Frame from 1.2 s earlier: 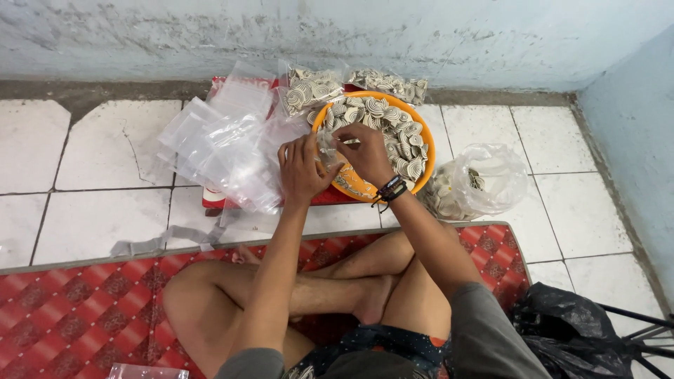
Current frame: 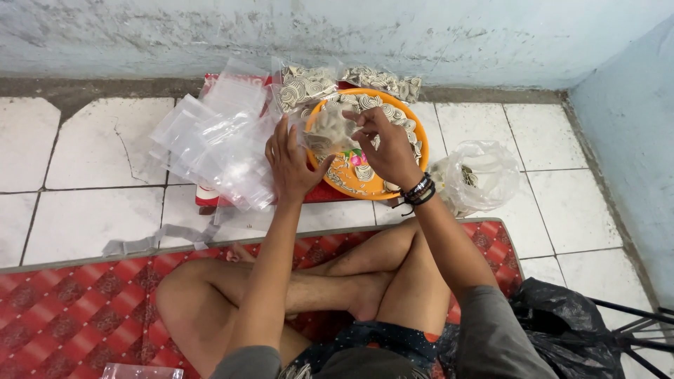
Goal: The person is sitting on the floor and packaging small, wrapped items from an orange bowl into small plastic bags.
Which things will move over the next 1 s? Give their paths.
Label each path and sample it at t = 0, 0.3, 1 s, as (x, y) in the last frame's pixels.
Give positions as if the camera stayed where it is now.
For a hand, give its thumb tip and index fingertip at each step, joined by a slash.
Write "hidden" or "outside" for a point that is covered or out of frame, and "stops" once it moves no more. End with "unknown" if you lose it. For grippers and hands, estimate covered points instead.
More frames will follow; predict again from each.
small clear plastic bag with snacks: (329, 131) (327, 138) (328, 152)
left hand: (338, 152)/(296, 125) (338, 156)/(294, 125) (346, 171)/(312, 135)
right hand: (354, 135)/(358, 123) (348, 143)/(350, 129) (351, 151)/(353, 138)

